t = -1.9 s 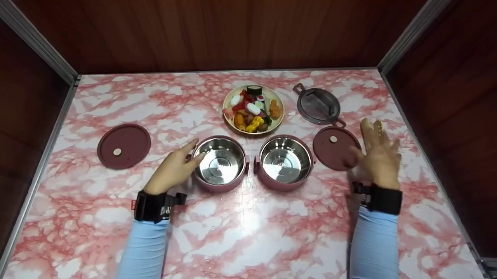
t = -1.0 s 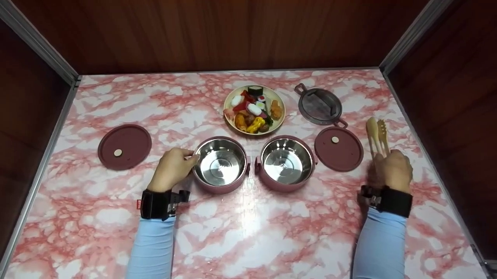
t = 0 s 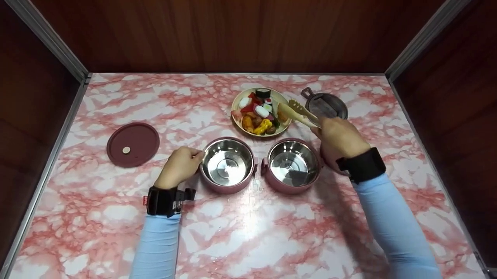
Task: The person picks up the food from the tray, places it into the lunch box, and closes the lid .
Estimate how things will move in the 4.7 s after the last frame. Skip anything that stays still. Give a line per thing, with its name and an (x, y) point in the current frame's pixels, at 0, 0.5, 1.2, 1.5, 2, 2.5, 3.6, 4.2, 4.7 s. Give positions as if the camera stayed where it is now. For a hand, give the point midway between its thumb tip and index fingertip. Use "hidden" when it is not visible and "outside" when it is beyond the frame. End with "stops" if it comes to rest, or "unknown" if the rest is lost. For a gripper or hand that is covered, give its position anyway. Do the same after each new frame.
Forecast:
cream plastic tongs: (311, 122) (307, 119) (306, 113) (310, 109) (312, 111) (263, 152) (267, 153) (326, 129) (329, 130)
orange fried chicken piece: (282, 115) hidden hidden hidden (272, 99) (220, 143) (214, 169) stops
right hand: (319, 131) (317, 124) (320, 114) (322, 112) (322, 115) (278, 155) (281, 151) (340, 139) (337, 138)

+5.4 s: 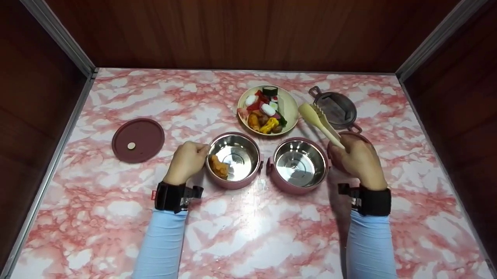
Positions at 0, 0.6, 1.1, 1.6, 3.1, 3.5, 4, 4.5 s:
cream plastic tongs: (328, 132) (315, 128) (299, 117) (298, 119) (311, 126) (311, 127) (290, 140) (279, 149)
white and pink nigiri sushi: (268, 109) (268, 109) hidden hidden hidden hidden hidden (236, 126)
right hand: (341, 146) (325, 139) (313, 125) (311, 125) (322, 131) (326, 133) (309, 147) (297, 156)

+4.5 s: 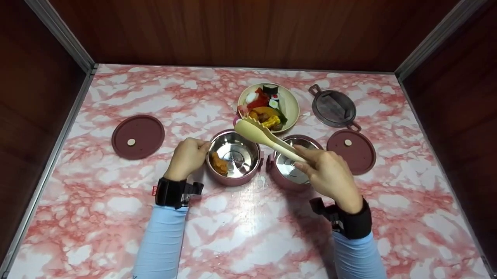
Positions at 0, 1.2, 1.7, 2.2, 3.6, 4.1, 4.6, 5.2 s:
cream plastic tongs: (280, 146) (257, 162) (259, 160) (267, 154) (328, 126) (318, 95) (302, 91) (305, 93)
white and pink nigiri sushi: (237, 122) (230, 162) (226, 155) stops
right hand: (297, 153) (271, 169) (274, 164) (286, 158) (344, 139) (334, 105) (310, 97) (320, 100)

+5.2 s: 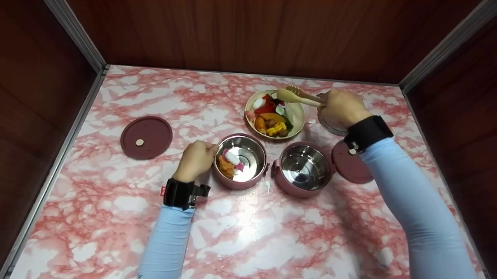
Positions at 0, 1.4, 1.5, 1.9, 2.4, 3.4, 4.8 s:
cream plastic tongs: (313, 101) (310, 103) (311, 102) (312, 101) (306, 106) (310, 105) (270, 158)
dark seaweed sushi roll: (276, 97) (275, 96) (277, 97) (277, 97) (276, 98) (279, 96) (241, 148)
right hand: (327, 109) (321, 106) (323, 105) (324, 106) (320, 114) (327, 114) (291, 160)

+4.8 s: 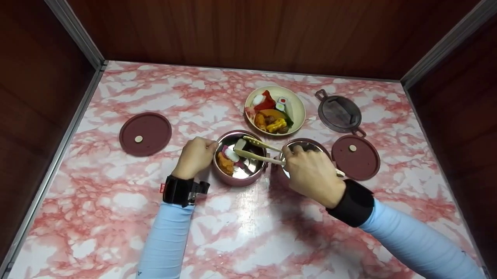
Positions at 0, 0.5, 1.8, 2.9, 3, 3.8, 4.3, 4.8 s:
cream plastic tongs: (270, 154) (270, 153) (272, 147) (291, 131) (302, 124) (308, 120) (310, 114) (309, 113)
right hand: (291, 157) (291, 157) (299, 148) (298, 133) (306, 126) (316, 119) (323, 118) (317, 115)

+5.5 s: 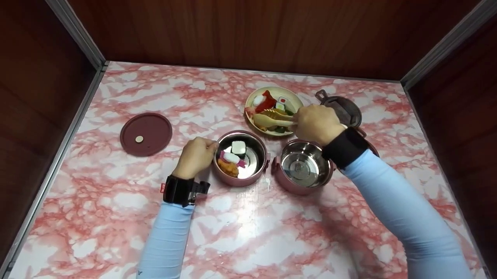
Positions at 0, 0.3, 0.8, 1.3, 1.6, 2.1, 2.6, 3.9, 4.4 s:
cream plastic tongs: (287, 121) (280, 119) (285, 117) (295, 113) (294, 115) (288, 117) (299, 108) (271, 151) (291, 117)
small brown mushroom piece: (271, 122) (271, 122) (271, 122) (271, 122) (271, 123) (272, 125) (270, 126) (243, 169) (243, 171)
right hand: (300, 127) (297, 123) (301, 121) (312, 114) (313, 115) (310, 108) (323, 102) (293, 144) (298, 123)

